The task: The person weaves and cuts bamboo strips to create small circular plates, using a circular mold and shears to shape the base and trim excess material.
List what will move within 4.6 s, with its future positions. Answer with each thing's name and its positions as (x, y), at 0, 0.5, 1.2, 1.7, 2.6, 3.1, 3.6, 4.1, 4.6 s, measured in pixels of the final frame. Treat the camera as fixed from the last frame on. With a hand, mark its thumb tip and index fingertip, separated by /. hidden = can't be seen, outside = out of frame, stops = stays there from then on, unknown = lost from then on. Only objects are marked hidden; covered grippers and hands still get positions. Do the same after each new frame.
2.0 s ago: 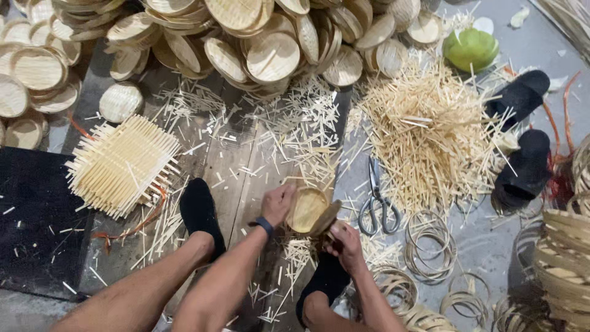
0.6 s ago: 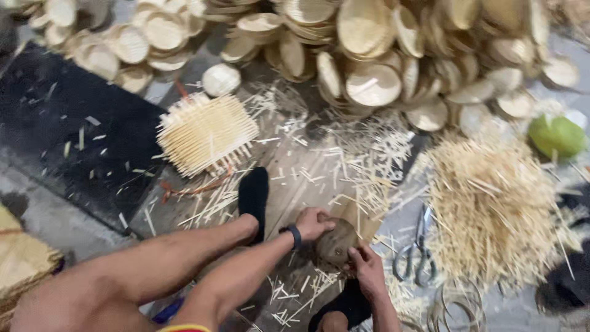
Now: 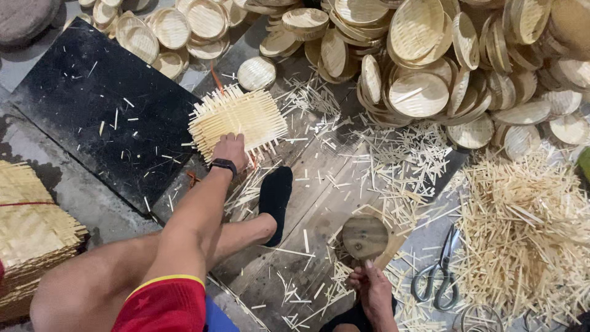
round dark wooden mold disc: (365, 236) (357, 220) hidden hidden hidden hidden hidden hidden hidden
woven bamboo mat: (240, 123) (340, 153) (363, 222) (361, 223) (363, 222) (374, 225) (368, 221) stops
thin bamboo ring: hidden hidden hidden hidden hidden outside (437, 317) (407, 283) (369, 241)
left hand: (242, 153)/(238, 140) (301, 178)/(315, 165) (342, 217)/(341, 204) (343, 217)/(340, 203) (352, 246)/(372, 235) (393, 251)/(397, 235) (448, 230)/(427, 273) (393, 197)/(406, 195) (376, 200)/(368, 212)
right hand: (370, 264)/(361, 267) (395, 252)/(375, 240) (380, 240)/(383, 235) (378, 241)/(382, 237) (462, 323)/(470, 325) outside (444, 284)/(441, 266) (435, 230)/(439, 224) (414, 223)/(407, 243)

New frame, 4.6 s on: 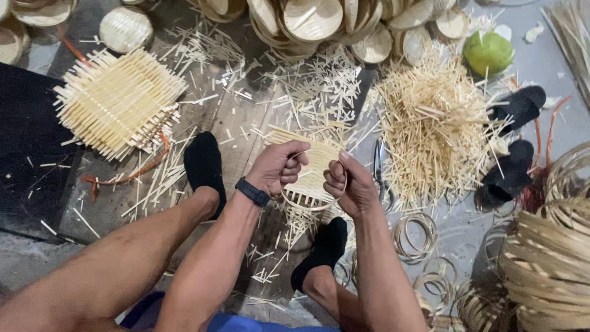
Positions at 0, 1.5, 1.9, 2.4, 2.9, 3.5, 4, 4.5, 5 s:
thin bamboo ring: (309, 187) (307, 171) (306, 174) (307, 175) (309, 173) (309, 176) (309, 169) (309, 169) hidden
metal shears: (380, 175) (380, 175) (380, 175) (380, 175) (380, 175) (380, 175) (380, 175) (380, 175) (369, 189)
left hand: (305, 144)/(300, 159) (284, 160)/(280, 157) (282, 164)/(279, 161) (283, 168)/(280, 162) (315, 153)/(315, 149) (314, 154)/(306, 155) (296, 148)/(290, 148) (299, 146)/(293, 147) (286, 218)/(297, 213)
right hand: (345, 154)/(344, 176) (326, 172)/(330, 170) (323, 174)/(328, 171) (324, 174)/(327, 171) (291, 193)/(285, 203) (321, 166)/(322, 180) (335, 167)/(331, 173) (487, 196)/(493, 198) (358, 211)/(371, 205)

